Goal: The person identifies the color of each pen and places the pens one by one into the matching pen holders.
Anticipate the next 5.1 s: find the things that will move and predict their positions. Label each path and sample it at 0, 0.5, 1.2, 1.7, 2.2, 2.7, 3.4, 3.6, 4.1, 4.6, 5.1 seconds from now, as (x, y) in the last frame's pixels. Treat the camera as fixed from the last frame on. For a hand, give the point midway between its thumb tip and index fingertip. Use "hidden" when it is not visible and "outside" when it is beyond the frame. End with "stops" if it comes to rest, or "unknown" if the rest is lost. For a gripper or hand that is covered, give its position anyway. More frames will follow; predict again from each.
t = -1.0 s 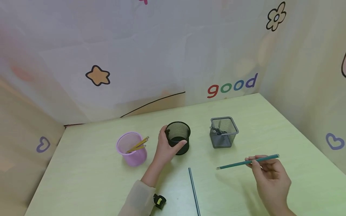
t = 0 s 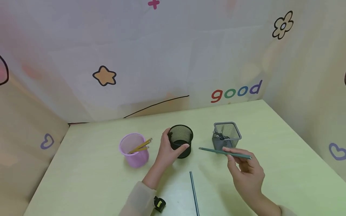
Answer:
teal pencil: (225, 153) (211, 148) (201, 143) (195, 140) (190, 140) stops
right hand: (227, 150) (214, 146) (206, 141) (200, 138) (194, 137) (194, 138) (195, 146) (194, 150) (194, 166) (194, 178) (195, 181)

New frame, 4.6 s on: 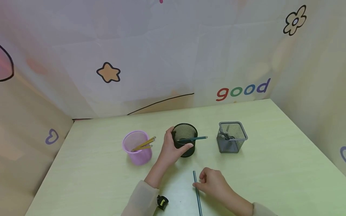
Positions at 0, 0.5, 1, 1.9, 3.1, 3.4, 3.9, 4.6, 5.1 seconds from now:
teal pencil: (197, 194) (197, 194) (202, 194) (203, 193) (208, 189) (210, 186) (207, 183) (205, 170) (208, 162)
right hand: (197, 178) (198, 181) (198, 183) (200, 181) (204, 175) (205, 170) (205, 168) (207, 159) (211, 155)

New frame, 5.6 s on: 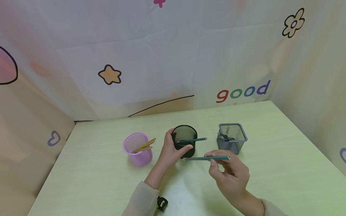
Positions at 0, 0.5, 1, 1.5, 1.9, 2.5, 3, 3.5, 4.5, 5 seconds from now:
teal pencil: (207, 158) (204, 152) (200, 148) (197, 146) (195, 145) (193, 144) (191, 143) stops
right hand: (210, 154) (205, 149) (203, 147) (202, 143) (199, 141) (197, 142) (196, 142) (194, 142) (198, 143) (204, 142)

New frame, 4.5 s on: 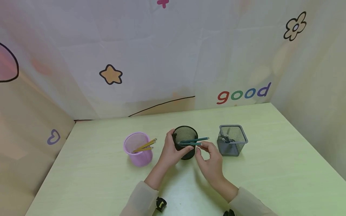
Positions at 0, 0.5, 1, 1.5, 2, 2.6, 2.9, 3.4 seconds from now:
left hand: (184, 135) (184, 135) (182, 137) (178, 145) (173, 160) (154, 175) (152, 181) (151, 188)
right hand: (199, 144) (204, 143) (205, 142) (198, 141) (193, 137) (189, 136) stops

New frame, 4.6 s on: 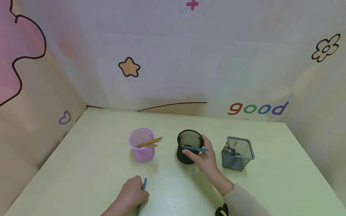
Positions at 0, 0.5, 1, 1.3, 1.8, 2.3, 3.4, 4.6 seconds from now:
teal pencil: (141, 199) (145, 197) (148, 194) (149, 191) (151, 189) (154, 186) (157, 164) (164, 144)
left hand: (147, 186) (151, 184) (153, 181) (155, 177) (157, 173) (158, 167) (156, 157) (163, 139)

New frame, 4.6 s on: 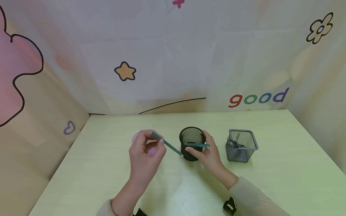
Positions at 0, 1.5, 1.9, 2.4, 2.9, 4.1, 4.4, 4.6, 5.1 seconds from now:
teal pencil: (166, 143) (175, 133) (177, 134) (178, 136) (180, 137) (185, 140) (187, 142) stops
left hand: (164, 138) (172, 129) (175, 131) (176, 132) (178, 133) (185, 139) stops

